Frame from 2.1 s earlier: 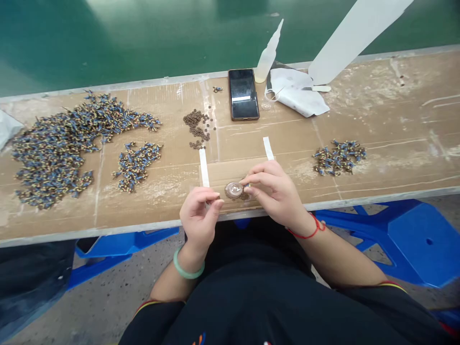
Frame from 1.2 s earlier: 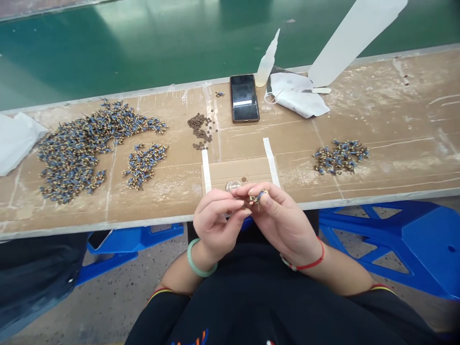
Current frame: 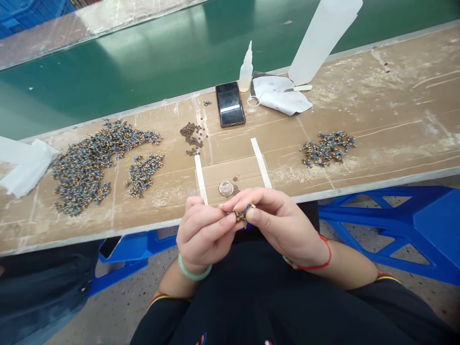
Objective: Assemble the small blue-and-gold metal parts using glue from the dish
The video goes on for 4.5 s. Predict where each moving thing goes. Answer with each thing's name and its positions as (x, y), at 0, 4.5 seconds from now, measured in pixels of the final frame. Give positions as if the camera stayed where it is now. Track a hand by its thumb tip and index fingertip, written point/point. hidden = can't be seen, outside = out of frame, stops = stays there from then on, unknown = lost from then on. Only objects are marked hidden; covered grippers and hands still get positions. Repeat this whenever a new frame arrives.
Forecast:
left hand: (240, 220)/(235, 221) (204, 214)/(200, 222)
right hand: (243, 213)/(237, 213) (241, 215)/(233, 203)

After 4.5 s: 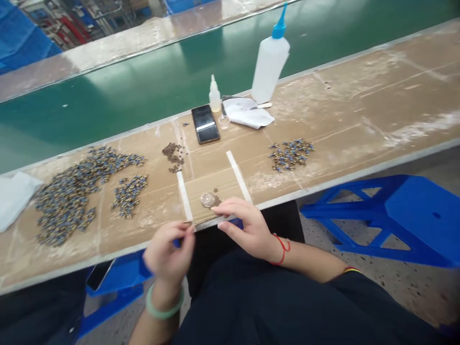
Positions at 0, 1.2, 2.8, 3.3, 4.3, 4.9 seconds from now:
small blue-and-gold metal part: (193, 228) (227, 215) (234, 173) (210, 157) (236, 152) (237, 152)
left hand: (190, 228)/(186, 236) (216, 207)/(218, 219) unknown
right hand: (219, 224)/(210, 214) (226, 216)/(219, 216) (230, 174)/(226, 170) (206, 156)/(203, 154) (235, 150)/(230, 151) (237, 148)/(234, 149)

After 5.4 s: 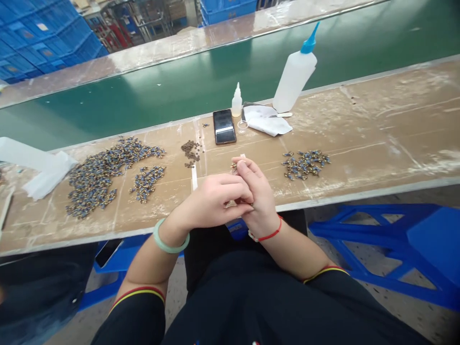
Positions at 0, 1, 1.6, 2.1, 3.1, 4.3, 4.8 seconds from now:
small blue-and-gold metal part: (236, 165) (237, 184) (227, 196) (226, 196) (225, 195) (226, 216) (230, 214)
tiny brown disc: hidden (192, 210) (194, 211) (196, 212) (210, 212) (220, 221) (224, 218)
left hand: (249, 201)/(246, 211) (185, 210)/(195, 216) (192, 212)/(197, 217) (194, 211)/(198, 217) (209, 213)/(210, 214) (218, 226)/(218, 227) (222, 223)/(222, 221)
right hand: (235, 157)/(231, 163) (230, 184)/(230, 186) (226, 197)/(224, 199) (225, 198)/(223, 200) (223, 192)/(225, 200) (226, 223)/(216, 220) (230, 219)/(222, 215)

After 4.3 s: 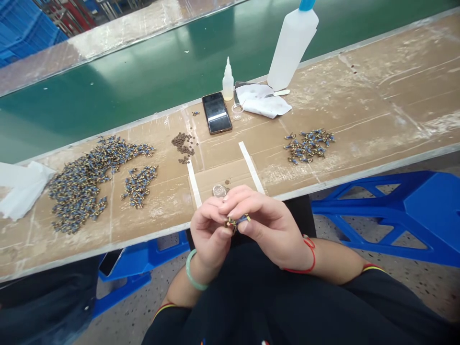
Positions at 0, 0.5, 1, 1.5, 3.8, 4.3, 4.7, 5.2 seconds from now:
small blue-and-gold metal part: (239, 220) (241, 216) (246, 210) (251, 201) (281, 147) stops
small blue-and-gold metal part: hidden hidden hidden hidden (132, 213) (135, 213) (197, 211) (241, 218)
tiny brown disc: (229, 224) (233, 219) (236, 212) (242, 203) hidden hidden hidden hidden
left hand: (229, 230)/(226, 228) (232, 224)/(231, 222) (228, 221)/(234, 214) (230, 217)/(236, 204) (136, 211)/(141, 208) (143, 206)/(141, 209) (201, 215)/(196, 214) (241, 222)/(229, 205)
right hand: (238, 227)/(227, 225) (242, 221)/(232, 218) (243, 213)/(235, 210) (251, 203)/(245, 201) (292, 153)/(292, 142) (285, 162)/(284, 162) (239, 213)/(226, 211) (239, 219)/(232, 220)

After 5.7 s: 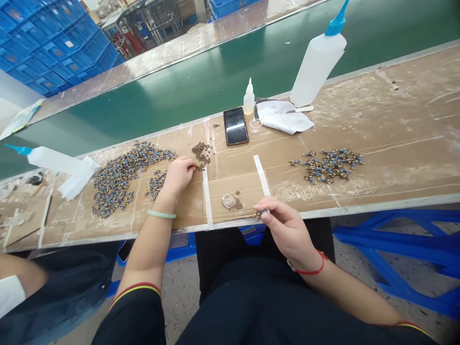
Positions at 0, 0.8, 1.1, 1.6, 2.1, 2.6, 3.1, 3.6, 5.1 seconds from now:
small blue-and-gold metal part: (262, 213) (263, 207) (243, 183) (250, 205) (273, 171) (262, 172) (251, 187) (240, 198) (241, 204)
tiny brown disc: hidden (190, 162) (210, 184) hidden hidden hidden (216, 212) (213, 214) (231, 214)
left hand: (192, 167)/(197, 170) (189, 162)/(191, 167) (215, 185)/(209, 191) (261, 222)/(258, 226) (268, 220)/(272, 220) (258, 223)/(258, 222) (214, 213)/(222, 218) (211, 214)/(215, 213) (229, 216)/(231, 211)
right hand: (259, 213)/(254, 212) (262, 207)/(254, 205) (236, 181)/(229, 181) (251, 200)/(240, 196) (272, 169)/(265, 165) (264, 164)/(255, 167) (247, 187)/(239, 186) (237, 199)/(235, 201) (240, 197)/(234, 201)

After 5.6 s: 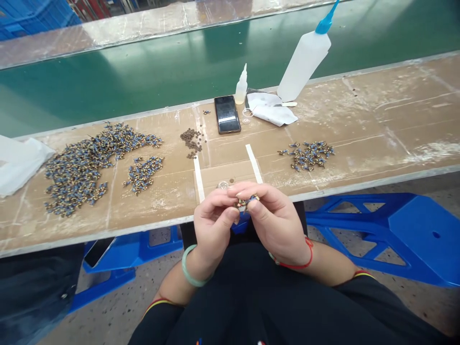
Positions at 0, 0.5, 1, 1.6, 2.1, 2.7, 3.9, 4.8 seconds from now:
small blue-and-gold metal part: (247, 201) (250, 205) (254, 208) (267, 181) (264, 184) (267, 184) hidden hidden
small blue-and-gold metal part: hidden hidden hidden hidden hidden hidden (131, 193) (128, 203)
tiny brown disc: (238, 204) (242, 208) (245, 209) (258, 180) (255, 184) (257, 185) hidden hidden
left hand: (238, 209)/(237, 206) (243, 212)/(241, 211) (251, 212)/(243, 218) (248, 217)/(248, 181) (250, 216)/(252, 185) (253, 218)/(257, 184) (138, 194)/(139, 188) (137, 206)/(127, 194)
right hand: (247, 201)/(239, 201) (250, 208)/(242, 204) (249, 212)/(240, 208) (267, 181)/(258, 177) (267, 184)/(258, 179) (270, 183)/(256, 181) unknown

